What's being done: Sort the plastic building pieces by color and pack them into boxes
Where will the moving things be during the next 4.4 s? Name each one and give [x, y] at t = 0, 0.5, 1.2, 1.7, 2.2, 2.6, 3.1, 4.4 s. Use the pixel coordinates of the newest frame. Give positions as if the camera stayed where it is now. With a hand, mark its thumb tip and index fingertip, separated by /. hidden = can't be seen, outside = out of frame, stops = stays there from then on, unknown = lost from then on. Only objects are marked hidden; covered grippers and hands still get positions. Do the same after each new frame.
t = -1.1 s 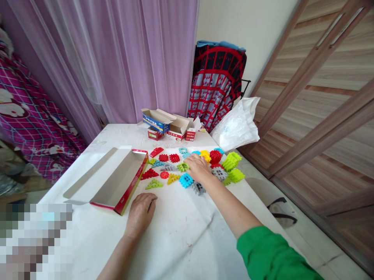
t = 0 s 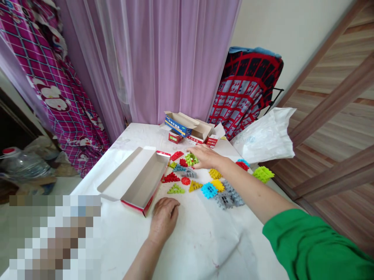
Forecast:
long red cardboard box: [146, 181] [146, 181] [146, 181] [146, 181] [146, 181] [146, 181] [146, 181] [137, 183]
small lime green gear stack: [191, 159] [157, 160] [160, 167] stops
lime green square piece stack: [256, 198] [256, 198] [256, 198] [256, 198] [255, 196] [252, 196] [270, 205] [148, 181]
left hand: [175, 208]/[180, 207] [174, 210]/[180, 210] [174, 208]/[180, 208] [176, 205]/[178, 205] [177, 206]/[176, 204] [178, 206]/[177, 203] [176, 210]/[177, 208] [128, 204]/[127, 192]
right hand: [194, 167]/[186, 153] [163, 165]/[150, 156] [186, 156]/[178, 157] [287, 185]/[280, 182] [250, 201]/[253, 189] [248, 201]/[252, 188] [267, 210]/[271, 198] [149, 179]/[154, 166]

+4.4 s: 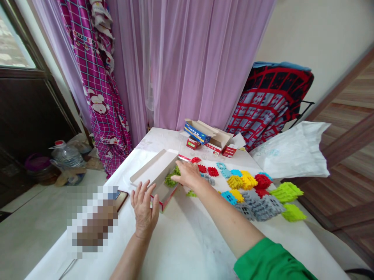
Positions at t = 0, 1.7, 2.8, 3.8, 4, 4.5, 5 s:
lime green square piece stack: [171, 180] [178, 177] stops
lime green round gear stack: [293, 212] [303, 217] [168, 179] [169, 185] stops
lime green square piece stack: [291, 191] [291, 191] [291, 191] [291, 191] [288, 188] [286, 186] [230, 165]
left hand: [155, 197]/[155, 186] [154, 197]/[154, 186] [157, 196]/[150, 183] [158, 194]/[151, 180] [160, 194]/[153, 181] [157, 195]/[150, 179] [153, 195]/[148, 182]
right hand: [172, 178]/[177, 167] [296, 214]/[302, 209] [166, 188]/[166, 171] [278, 170]/[280, 165] [289, 188]/[299, 176] [286, 191]/[288, 180] [226, 174]/[224, 156]

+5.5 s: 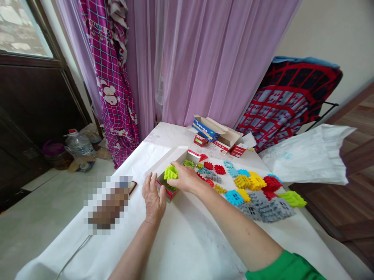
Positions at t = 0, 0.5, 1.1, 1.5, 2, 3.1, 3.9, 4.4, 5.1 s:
lime green square piece stack: [171, 173] [169, 184] [167, 183] [166, 183] [165, 184] [167, 184] [173, 184] stops
left hand: [162, 186]/[156, 174] [162, 187]/[156, 174] [162, 187]/[156, 174] [162, 187]/[156, 175] [161, 187]/[158, 177] [158, 186]/[160, 180] stops
right hand: [169, 182]/[170, 167] [182, 175]/[178, 171] [174, 184]/[169, 184] [170, 187]/[170, 186] [169, 190]/[170, 186] [167, 189]/[168, 182] [225, 170]/[220, 173] [178, 187]/[172, 187] [189, 175]/[183, 172]

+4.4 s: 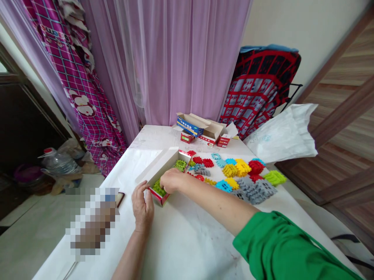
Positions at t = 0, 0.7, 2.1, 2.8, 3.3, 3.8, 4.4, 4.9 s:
lime green building piece stack: [278, 177] [278, 177] hidden [176, 165] [180, 159] stops
right hand: [166, 190]/[161, 190] [177, 175]/[171, 173] unknown

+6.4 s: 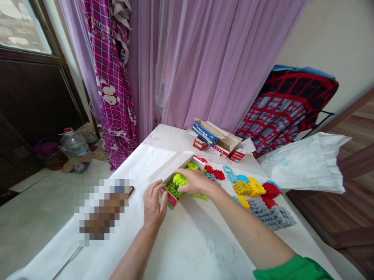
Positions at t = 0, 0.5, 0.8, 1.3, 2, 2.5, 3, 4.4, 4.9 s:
lime green building piece stack: [179, 180] [187, 175] [193, 166] [193, 166] [190, 171] stops
lime green triangle piece: [200, 196] [200, 196] [200, 196] [200, 196] [200, 196] [200, 196] [200, 196] [199, 193] [205, 187]
left hand: [164, 192]/[165, 185] [164, 191]/[165, 185] [165, 191]/[165, 185] [164, 191]/[164, 185] [164, 191]/[164, 184] [149, 185]/[151, 179] stops
right hand: [180, 189]/[174, 172] [187, 183]/[183, 167] [192, 175]/[188, 162] [192, 172]/[190, 157] [207, 162]/[201, 159] [204, 167]/[201, 165] [203, 168]/[204, 164] [204, 198]/[201, 193] [208, 194]/[205, 186]

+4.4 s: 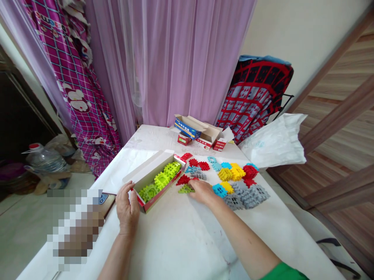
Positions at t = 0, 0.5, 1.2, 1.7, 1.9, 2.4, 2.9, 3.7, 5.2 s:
lime green triangle piece: [186, 188] [190, 182] [157, 182] hidden hidden hidden hidden hidden hidden
lime green triangle piece: [185, 191] [185, 191] [185, 191] [185, 191] [184, 189] [177, 161] hidden hidden hidden
right hand: [191, 192]/[189, 188] [193, 188]/[190, 181] [160, 186]/[151, 179] [192, 192]/[189, 191] [191, 193]/[188, 191] [184, 166]/[181, 164] [187, 154]/[182, 154] [192, 170]/[185, 167] [175, 146]/[171, 148]

